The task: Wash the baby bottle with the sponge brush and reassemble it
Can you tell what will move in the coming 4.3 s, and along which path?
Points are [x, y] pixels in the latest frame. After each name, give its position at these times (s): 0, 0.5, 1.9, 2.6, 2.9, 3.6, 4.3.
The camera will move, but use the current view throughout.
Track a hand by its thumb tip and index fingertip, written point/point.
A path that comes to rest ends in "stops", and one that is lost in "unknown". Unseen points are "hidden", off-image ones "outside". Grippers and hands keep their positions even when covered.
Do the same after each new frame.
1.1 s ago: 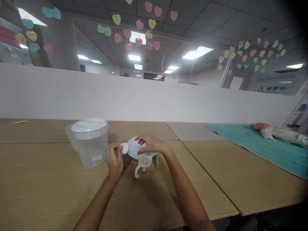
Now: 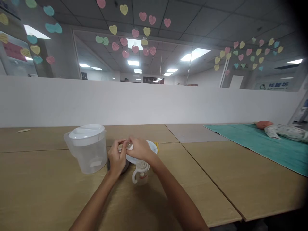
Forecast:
white screw collar: [130, 146] [141, 154] [142, 164] stops
left hand: [125, 143]/[125, 142] [144, 173]/[139, 156] [143, 173]/[142, 159] [142, 172]/[140, 157] [142, 173]/[139, 155] [141, 173]/[140, 155] [122, 158]/[122, 152]
right hand: [126, 147]/[128, 144] [136, 156]/[139, 155] [142, 155]/[144, 160] [140, 164]/[142, 157] [141, 167]/[140, 156] [139, 165]/[142, 158] [136, 169]/[142, 159]

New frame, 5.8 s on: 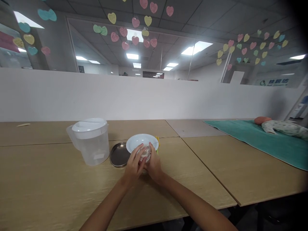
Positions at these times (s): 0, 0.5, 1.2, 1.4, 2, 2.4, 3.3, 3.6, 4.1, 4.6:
clear bottle cap: [145, 151] [144, 153] [145, 153] [144, 152] [144, 153] [145, 152] [157, 143] [152, 146] [144, 145] [137, 144]
left hand: [144, 159]/[146, 148] [144, 158]/[143, 147] [144, 159]/[143, 148] [143, 159]/[143, 148] [143, 162]/[143, 148] [146, 168]/[141, 147] [148, 167]/[144, 150] stops
right hand: [141, 159]/[149, 143] [140, 159]/[144, 145] [140, 159]/[144, 146] [140, 158]/[145, 146] [140, 161]/[146, 145] [144, 157]/[147, 143] [155, 149]/[159, 138] [155, 144]/[156, 134] [153, 147]/[149, 143] [141, 159]/[141, 153]

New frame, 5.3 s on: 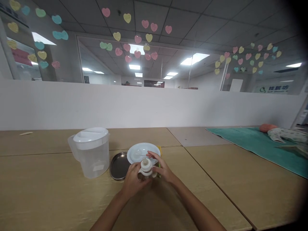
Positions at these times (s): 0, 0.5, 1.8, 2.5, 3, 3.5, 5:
white screw collar: [146, 166] [151, 154] [148, 155] [150, 153] [148, 155] [143, 155] [140, 161]
silicone bottle nipple: [146, 161] [152, 153] [149, 153] [153, 150] [152, 152] [153, 150] hidden
left hand: [150, 178]/[147, 164] [150, 179]/[146, 161] [150, 179]/[146, 161] [137, 164]/[137, 156] [152, 157]/[152, 148] [146, 158]/[143, 147] [108, 157]/[74, 160]
right hand: [149, 168]/[147, 153] [153, 155]/[151, 147] [147, 154]/[148, 153] [151, 152]/[152, 149] [150, 153]/[150, 152] [157, 146]/[155, 148] [147, 174]/[146, 163]

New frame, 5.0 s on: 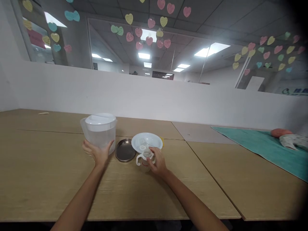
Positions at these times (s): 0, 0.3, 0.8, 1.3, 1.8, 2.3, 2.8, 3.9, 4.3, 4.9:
clear pitcher with white lid: [102, 133] [102, 133] [116, 133] [118, 134] [116, 133] [105, 127] [125, 136] [117, 130] [109, 131] [102, 133]
left hand: [114, 140]/[85, 139] [115, 140]/[88, 137] [121, 142]/[106, 132] [123, 143]/[110, 132] [122, 143]/[108, 132] [118, 139]/[88, 136] [124, 147]/[107, 135] [121, 144]/[99, 133] [117, 142]/[94, 135] [114, 141]/[87, 139]
right hand: [148, 159]/[148, 150] [148, 159]/[147, 150] [147, 158]/[146, 151] [147, 158]/[146, 151] [147, 158]/[145, 151] [147, 158]/[147, 149] [146, 158]/[146, 148] [147, 158]/[146, 149] [146, 158]/[146, 149] [170, 145]/[170, 139]

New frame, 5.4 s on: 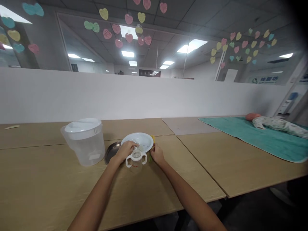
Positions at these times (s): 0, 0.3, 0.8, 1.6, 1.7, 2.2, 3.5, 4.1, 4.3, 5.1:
silicone bottle nipple: hidden hidden [140, 147] [129, 144] [126, 144] [125, 143] [110, 139] [115, 144] [114, 143] hidden
yellow sponge brush with green handle: [153, 147] [154, 144] [157, 140] [141, 136] [137, 141] [144, 137] [143, 140] [147, 134] [147, 135] [148, 140]
left hand: [135, 148]/[139, 148] [139, 153]/[140, 153] [138, 146]/[138, 149] [130, 142]/[131, 143] [130, 142]/[131, 144] [128, 141]/[130, 140] [113, 139]/[111, 139] [117, 143]/[114, 144] [116, 142]/[114, 144] [121, 145]/[122, 143]
right hand: [151, 149]/[151, 147] [150, 150]/[151, 148] [158, 145]/[155, 144] [149, 146]/[145, 139] [147, 149]/[142, 142] [152, 145]/[148, 140] [154, 146]/[149, 141] [157, 145]/[153, 138] [157, 145]/[152, 138] [159, 146]/[153, 141]

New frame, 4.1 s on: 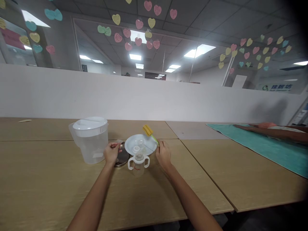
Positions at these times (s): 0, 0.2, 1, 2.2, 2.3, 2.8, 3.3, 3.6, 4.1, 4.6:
clear bottle cap: [141, 145] [141, 145] [141, 145] [125, 141] [125, 145] [127, 144] [130, 142] [131, 140] [118, 145] [118, 150]
yellow sponge brush with green handle: [152, 136] [151, 136] [153, 142] [149, 140] [147, 143] [144, 145] [141, 143] [142, 142] [144, 141] [144, 140]
left hand: [121, 142]/[118, 144] [120, 141]/[118, 143] [124, 145]/[126, 143] [130, 144]/[122, 137] [130, 144]/[126, 139] [126, 141]/[127, 138] [128, 145]/[129, 138] [131, 147]/[133, 142] [122, 145]/[122, 138] [117, 150]/[119, 142]
right hand: [160, 148]/[157, 140] [160, 148]/[156, 140] [162, 149]/[157, 143] [157, 148]/[154, 144] [157, 147]/[154, 144] [158, 147]/[152, 145] [159, 148]/[150, 145] [158, 149]/[150, 144] stops

